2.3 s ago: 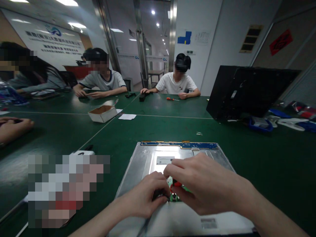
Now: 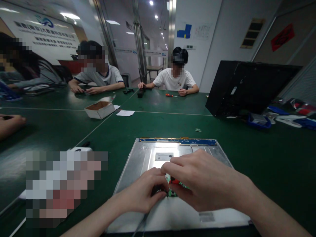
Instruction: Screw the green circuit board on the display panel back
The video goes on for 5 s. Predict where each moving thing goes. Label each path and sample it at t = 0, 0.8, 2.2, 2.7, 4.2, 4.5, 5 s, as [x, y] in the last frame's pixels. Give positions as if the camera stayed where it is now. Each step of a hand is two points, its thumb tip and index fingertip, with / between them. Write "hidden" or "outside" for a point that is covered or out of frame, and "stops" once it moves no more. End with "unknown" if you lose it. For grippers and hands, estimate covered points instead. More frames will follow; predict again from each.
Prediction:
right hand: [174, 186]/[171, 182] [173, 187]/[171, 182] [169, 197]/[169, 186] [174, 193]/[173, 185] [177, 190]/[176, 183] [172, 186]/[173, 180] [172, 187]/[173, 182]

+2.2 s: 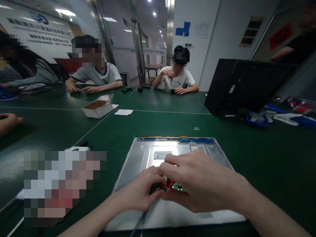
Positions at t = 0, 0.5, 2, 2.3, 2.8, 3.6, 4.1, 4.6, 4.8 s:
red and black screwdriver: [170, 183] [171, 183] [173, 178] [174, 177] [175, 178] [173, 181] [170, 185] [169, 188] [170, 185]
right hand: [166, 195]/[166, 184] [172, 191]/[170, 183] [174, 188]/[173, 181] [169, 184]/[170, 178] [170, 185]/[171, 180] [178, 189]/[171, 183] [177, 189]/[166, 187] [177, 198]/[164, 191] [169, 192]/[165, 185]

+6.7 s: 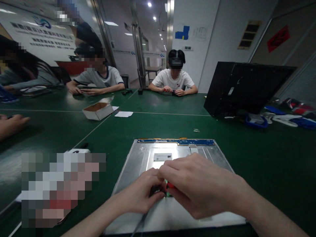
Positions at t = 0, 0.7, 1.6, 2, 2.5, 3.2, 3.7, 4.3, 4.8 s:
red and black screwdriver: [170, 186] [167, 184] [167, 187] [166, 187] [173, 171] [170, 178] [171, 184] [171, 187] [170, 181]
right hand: [173, 190]/[169, 188] [174, 194]/[164, 187] [167, 191]/[165, 186] [167, 188]/[165, 188] [163, 184]/[166, 179] [163, 184]/[167, 180] [161, 194]/[164, 183] [161, 201]/[164, 188] [166, 185]/[170, 181]

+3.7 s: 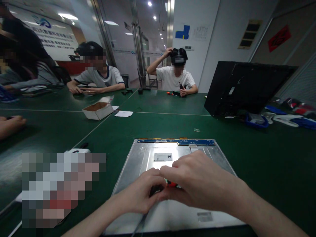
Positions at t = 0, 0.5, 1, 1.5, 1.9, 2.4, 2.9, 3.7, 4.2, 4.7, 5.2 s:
red and black screwdriver: [172, 184] [171, 188] [171, 182] [172, 180] [174, 181] [172, 178] [173, 178] [172, 179] stops
right hand: [162, 195]/[165, 184] [162, 202]/[165, 189] [166, 185]/[170, 182] [167, 185]/[172, 181] [166, 190]/[169, 182] [170, 184]/[172, 180] [174, 188]/[172, 179] [172, 187]/[171, 181] [169, 188]/[171, 181] [167, 184]/[170, 181] [170, 186]/[170, 182]

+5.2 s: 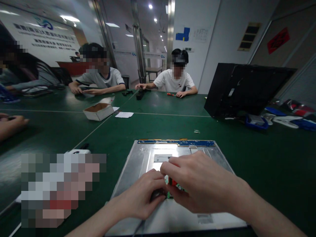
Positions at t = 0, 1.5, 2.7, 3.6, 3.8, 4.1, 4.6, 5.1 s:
right hand: [171, 187]/[170, 183] [171, 190]/[170, 184] [166, 192]/[171, 184] [170, 186]/[171, 183] [172, 191]/[169, 184] stops

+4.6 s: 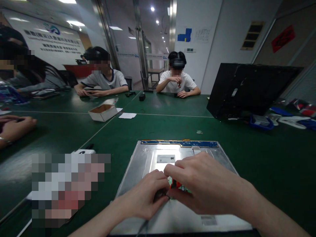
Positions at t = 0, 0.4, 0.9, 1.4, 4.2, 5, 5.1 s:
red and black screwdriver: [176, 184] [177, 186] [174, 186] [176, 185] [175, 186] [172, 177] [172, 177]
right hand: [174, 190]/[174, 186] [174, 191]/[174, 187] [174, 193]/[172, 186] [173, 189]/[172, 186] [178, 196]/[173, 191] [173, 185]/[171, 180] [173, 185]/[171, 180]

